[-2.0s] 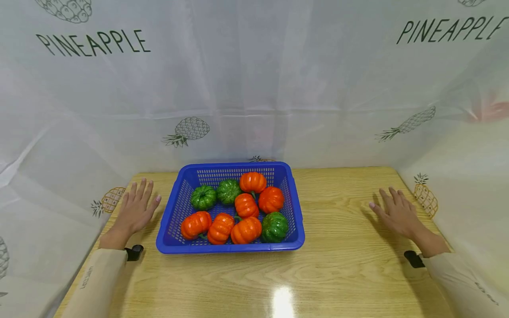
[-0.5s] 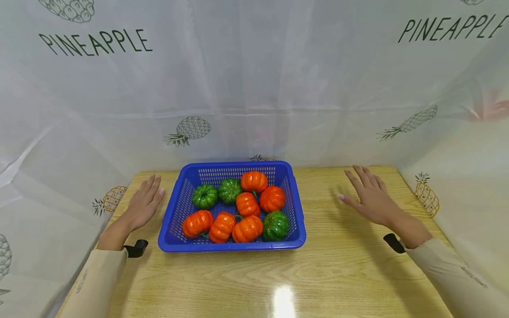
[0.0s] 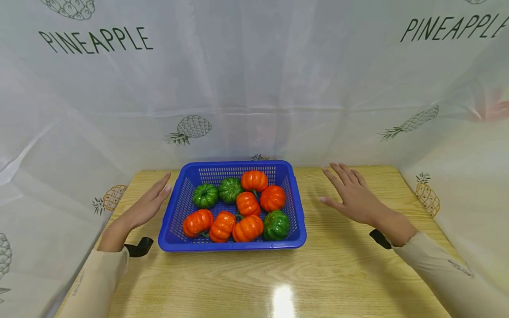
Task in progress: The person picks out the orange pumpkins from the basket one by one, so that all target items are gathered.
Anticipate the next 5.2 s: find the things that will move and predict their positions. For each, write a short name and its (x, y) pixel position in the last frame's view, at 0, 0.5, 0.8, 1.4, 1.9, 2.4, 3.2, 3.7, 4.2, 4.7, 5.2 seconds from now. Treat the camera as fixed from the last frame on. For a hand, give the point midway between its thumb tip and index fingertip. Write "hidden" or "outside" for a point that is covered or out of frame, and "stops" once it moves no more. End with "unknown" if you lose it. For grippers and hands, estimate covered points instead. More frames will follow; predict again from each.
small orange pumpkin: (254, 181) (254, 181) (254, 181) (254, 181) (254, 181) (254, 181) (252, 183) (254, 180) (257, 180) (278, 178) (307, 179)
left hand: (168, 181) (172, 190) (172, 194) stops
right hand: (326, 186) (307, 188) (296, 188) (270, 184) (257, 184) (250, 182) (249, 182) (253, 185) (256, 183) (279, 181) (312, 180)

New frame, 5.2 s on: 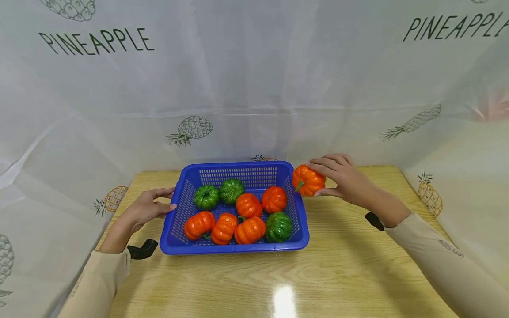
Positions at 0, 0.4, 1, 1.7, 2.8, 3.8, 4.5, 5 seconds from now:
small orange pumpkin: (309, 179) (326, 180) (329, 187) stops
right hand: (314, 180) (334, 182) (335, 187) (339, 186) (325, 176) (274, 198) (273, 201) (273, 196)

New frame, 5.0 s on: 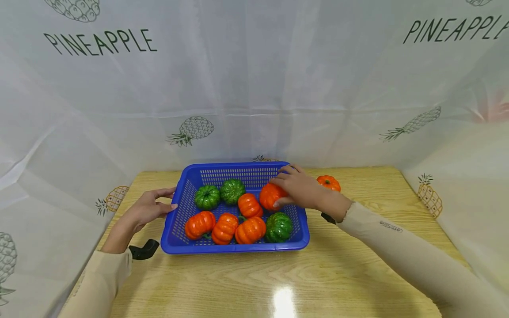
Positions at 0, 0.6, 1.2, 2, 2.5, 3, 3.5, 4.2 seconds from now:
small orange pumpkin: (274, 197) (291, 183) (324, 181) (354, 181) (356, 185) (354, 186) (353, 186) (358, 188)
right hand: (273, 196) (296, 183) (332, 181) (362, 180) (364, 182) stops

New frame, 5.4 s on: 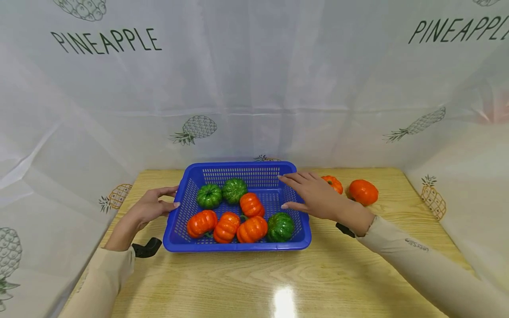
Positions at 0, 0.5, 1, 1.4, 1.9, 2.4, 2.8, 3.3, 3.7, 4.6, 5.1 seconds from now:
small orange pumpkin: (252, 230) (252, 230) (252, 230) (251, 230) (254, 226) (280, 212) (312, 196) (344, 193) (360, 191) (387, 187) (393, 187)
right hand: (282, 194) (258, 219) (253, 232) (253, 233) (258, 228) (288, 213) (324, 199) (357, 197) (374, 197) (402, 192) (406, 192)

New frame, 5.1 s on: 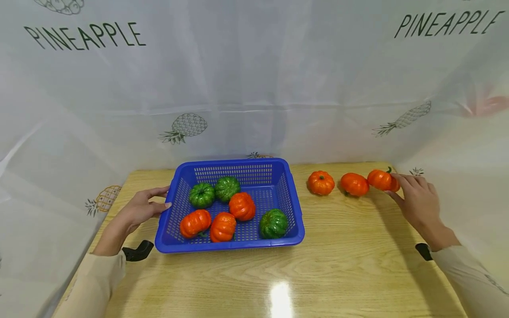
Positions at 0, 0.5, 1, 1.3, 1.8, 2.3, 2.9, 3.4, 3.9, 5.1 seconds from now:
small orange pumpkin: (383, 181) (381, 187) stops
small orange pumpkin: (243, 207) (243, 207) (243, 207) (243, 207) (243, 207) (243, 207) (243, 207) (243, 207) (240, 205) (252, 198)
right hand: (396, 185) (392, 193) (388, 196) (387, 195) (384, 185) (323, 184) (261, 198) (242, 199) (236, 206) (250, 200)

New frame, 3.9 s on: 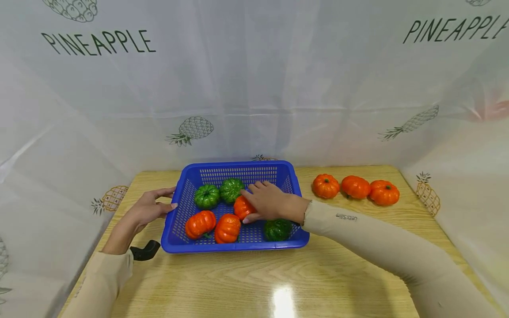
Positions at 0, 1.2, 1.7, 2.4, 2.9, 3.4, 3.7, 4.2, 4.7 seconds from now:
small orange pumpkin: (246, 208) (257, 200) (283, 191) (326, 192) (334, 201) (334, 207) stops
right hand: (241, 208) (255, 203) (283, 194) (328, 194) (338, 203) stops

